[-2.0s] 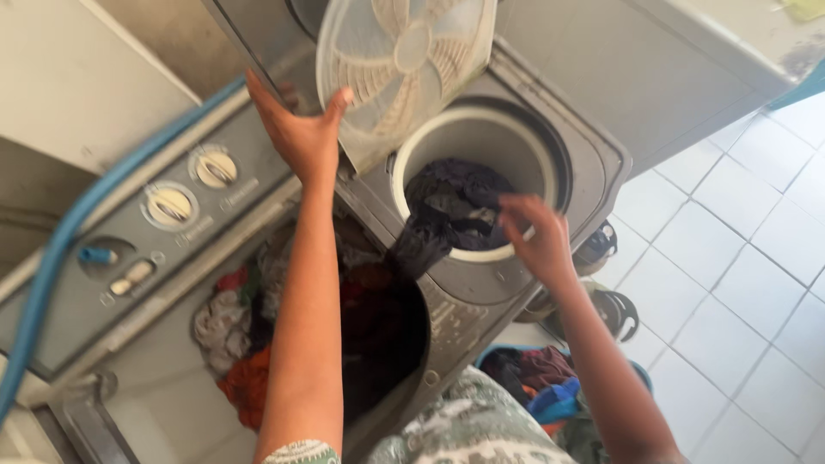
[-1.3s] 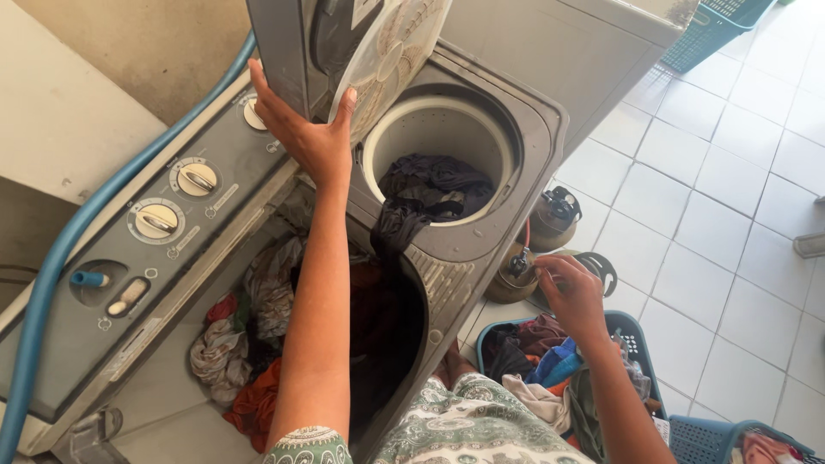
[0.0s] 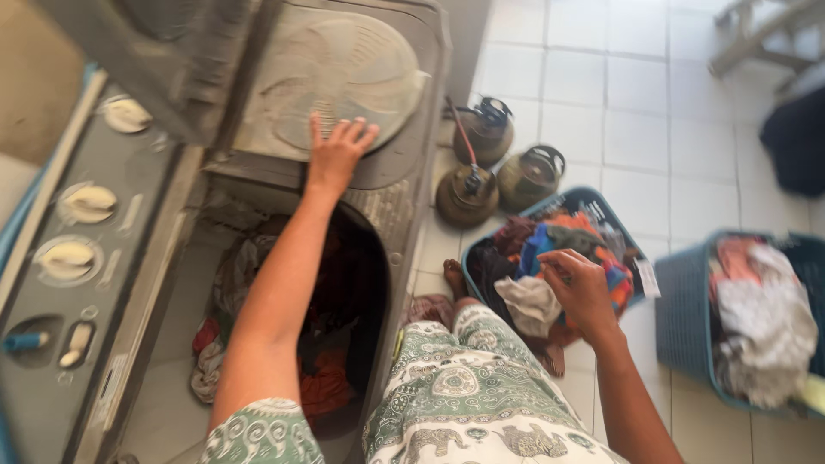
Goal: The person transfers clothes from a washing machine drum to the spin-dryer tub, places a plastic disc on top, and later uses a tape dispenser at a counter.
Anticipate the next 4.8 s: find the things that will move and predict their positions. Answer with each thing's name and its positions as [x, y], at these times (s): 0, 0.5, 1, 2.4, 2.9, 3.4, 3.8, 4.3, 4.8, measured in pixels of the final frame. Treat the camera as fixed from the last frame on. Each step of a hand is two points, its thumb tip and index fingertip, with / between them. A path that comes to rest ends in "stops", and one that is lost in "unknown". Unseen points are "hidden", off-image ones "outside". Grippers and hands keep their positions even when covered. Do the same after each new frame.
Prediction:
translucent round plastic inner lid: [338, 80] [319, 127] stops
left hand: [351, 149]/[375, 127] [348, 190]/[351, 173] outside/[584, 447] outside outside outside outside outside outside
right hand: [542, 267]/[541, 258] [564, 299]/[562, 288] [736, 460]/[729, 442] outside outside outside outside outside outside

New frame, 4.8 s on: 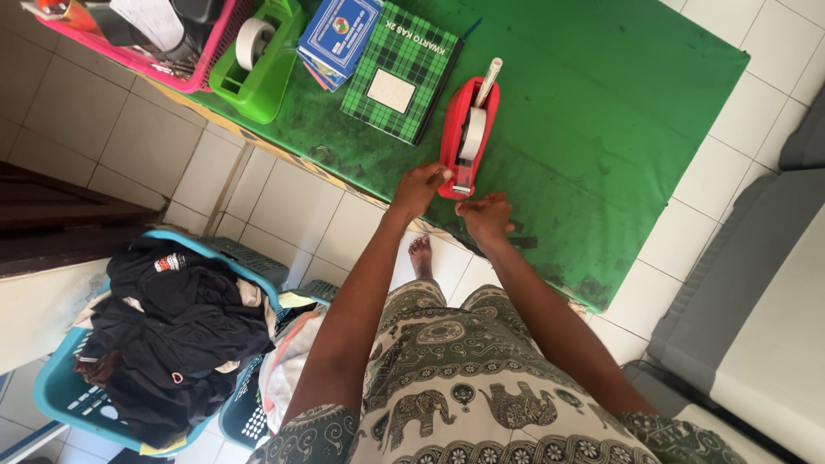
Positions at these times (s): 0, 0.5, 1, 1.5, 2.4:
strip of clear tape: [459, 205] [522, 268] [628, 373] outside outside
left hand: [448, 172]/[448, 172] [478, 206]/[471, 205] [611, 357]/[630, 340] outside outside
right hand: [460, 203]/[476, 199] [516, 268]/[522, 268] [639, 382]/[643, 385] outside outside

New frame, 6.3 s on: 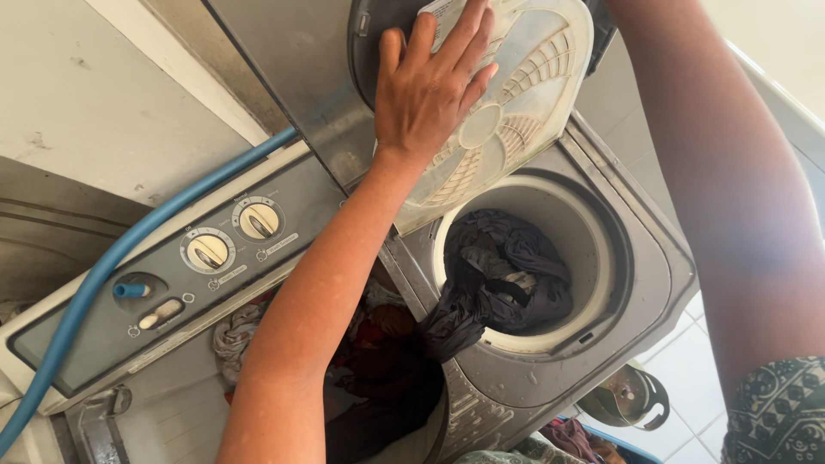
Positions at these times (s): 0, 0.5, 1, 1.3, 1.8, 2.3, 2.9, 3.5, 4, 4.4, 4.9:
translucent round plastic inner lid: [481, 122] [487, 130] [493, 143] [521, 144] [533, 157] [538, 152] [534, 157] [527, 163] stops
gray hinged spin-dryer lid: hidden hidden [378, 85] [450, 169] stops
dark navy garment: [467, 307] [467, 307] [467, 307] [467, 307] [467, 307] [467, 307] [467, 307] [464, 306] [459, 307] [513, 275] [506, 296]
left hand: [491, 61]/[480, 12] [496, 73]/[491, 19] [495, 93]/[503, 40] [527, 136]/[536, 80] [539, 174]/[565, 134] [545, 187]/[584, 148] [541, 244]/[565, 216] [414, 307]/[399, 319] [418, 288]/[428, 297] [555, 252]/[556, 244] [445, 279]/[447, 266]

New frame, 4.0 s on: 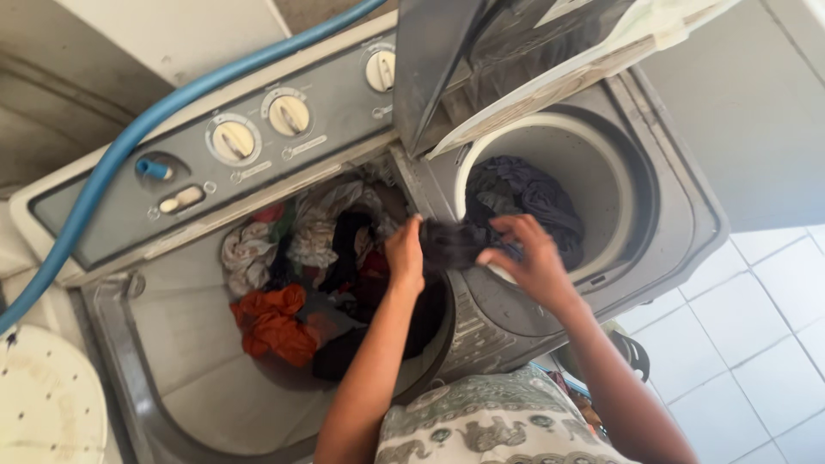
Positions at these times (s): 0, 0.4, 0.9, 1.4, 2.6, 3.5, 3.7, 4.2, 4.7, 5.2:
dark navy garment: [458, 242] [521, 210] [506, 236] [482, 226] [504, 211] stops
long cream leaf-patterned cloth: [320, 222] [320, 222] [320, 222] [320, 222] [320, 222] [320, 222] [290, 255] [317, 261] [445, 207] [453, 225]
small black garment: [348, 245] [348, 245] [348, 245] [348, 245] [348, 245] [331, 293] [317, 325] [375, 280] [594, 121] hidden
pinkish-brown garment: hidden hidden hidden hidden hidden [372, 328] [382, 368] [449, 338] hidden hidden
left hand: [418, 220]/[426, 231] [580, 174]/[578, 172] [452, 204]/[453, 194] [411, 219]/[409, 231] [391, 246]/[341, 225] [360, 323]/[344, 313] [360, 352]/[351, 355] [417, 329]/[412, 305] [635, 161]/[600, 137] [373, 205]/[361, 204]
right hand: [483, 258]/[495, 222] [538, 223]/[561, 193] [617, 208]/[606, 227] [565, 214]/[583, 186] [498, 229]/[500, 214] [399, 268]/[375, 233] [383, 342]/[343, 281] [407, 274]/[407, 248] [527, 159]/[524, 155] [522, 179]/[516, 192]

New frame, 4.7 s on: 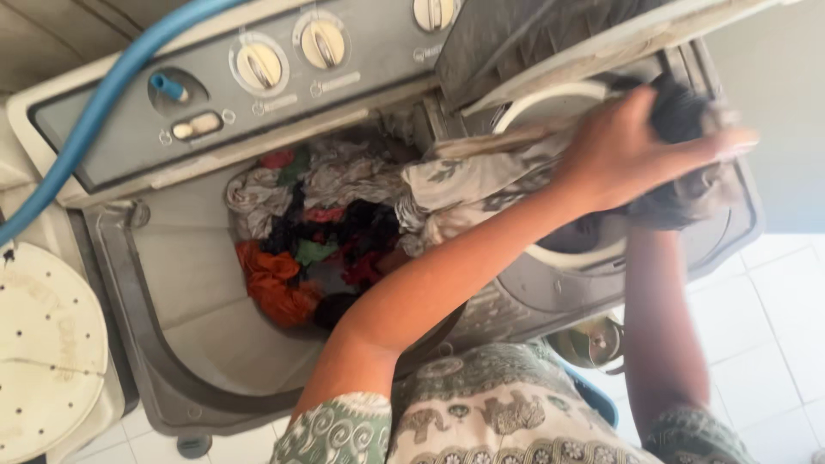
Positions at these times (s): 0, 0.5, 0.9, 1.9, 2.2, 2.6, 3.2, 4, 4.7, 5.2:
long cream leaf-patterned cloth: [477, 187] [476, 206] [478, 218] [478, 184] [494, 194] [473, 191] [468, 192] [496, 171] [460, 189] [491, 201]
left hand: [719, 165]/[669, 134] [401, 175]/[386, 172] [419, 190]/[428, 200] [672, 203]/[634, 146] [484, 168]/[486, 166] [387, 182]/[376, 205] [457, 182]/[456, 181] [591, 167]/[575, 134] [416, 188]/[419, 210] [521, 191]/[516, 226]
right hand: [572, 148]/[565, 143] [556, 168]/[544, 180] [598, 191]/[587, 206] [578, 214]/[597, 185] [606, 189]/[584, 192] [646, 180]/[637, 189] [549, 166]/[533, 154] [731, 148]/[701, 166] [572, 174]/[574, 173] [457, 297]/[501, 223]

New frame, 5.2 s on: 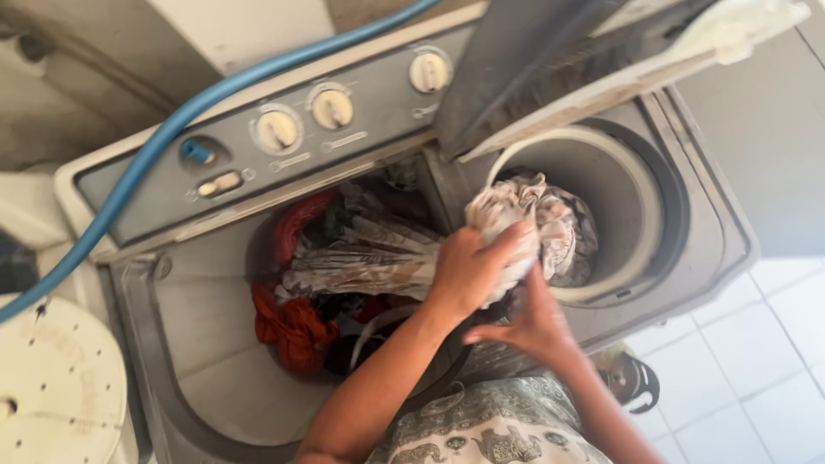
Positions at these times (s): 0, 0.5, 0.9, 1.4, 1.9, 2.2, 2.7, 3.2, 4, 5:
long cream leaf-patterned cloth: [496, 238] [522, 213] [499, 237] [473, 229] [464, 237] [508, 217] [508, 229] [484, 228] [577, 214] [555, 194]
pinkish-brown garment: [493, 282] [493, 282] [493, 282] [493, 282] [493, 282] [493, 282] [493, 282] [493, 282] [493, 282] [511, 234]
left hand: [522, 231]/[521, 263] [777, 153]/[695, 197] [478, 197]/[472, 190] [400, 224]/[392, 235] [541, 245]/[532, 247] [736, 197]/[710, 165] [415, 207]/[405, 214] [422, 194]/[438, 197] [555, 198]/[536, 174] [532, 266]/[538, 259]
right hand: [469, 333]/[508, 258] [575, 206]/[602, 170] [553, 217]/[549, 217] [587, 229]/[567, 245] [474, 274]/[492, 202] [640, 190]/[601, 156] [599, 204]/[633, 193] [549, 235]/[560, 206] [613, 240]/[619, 232] [589, 246]/[601, 235]

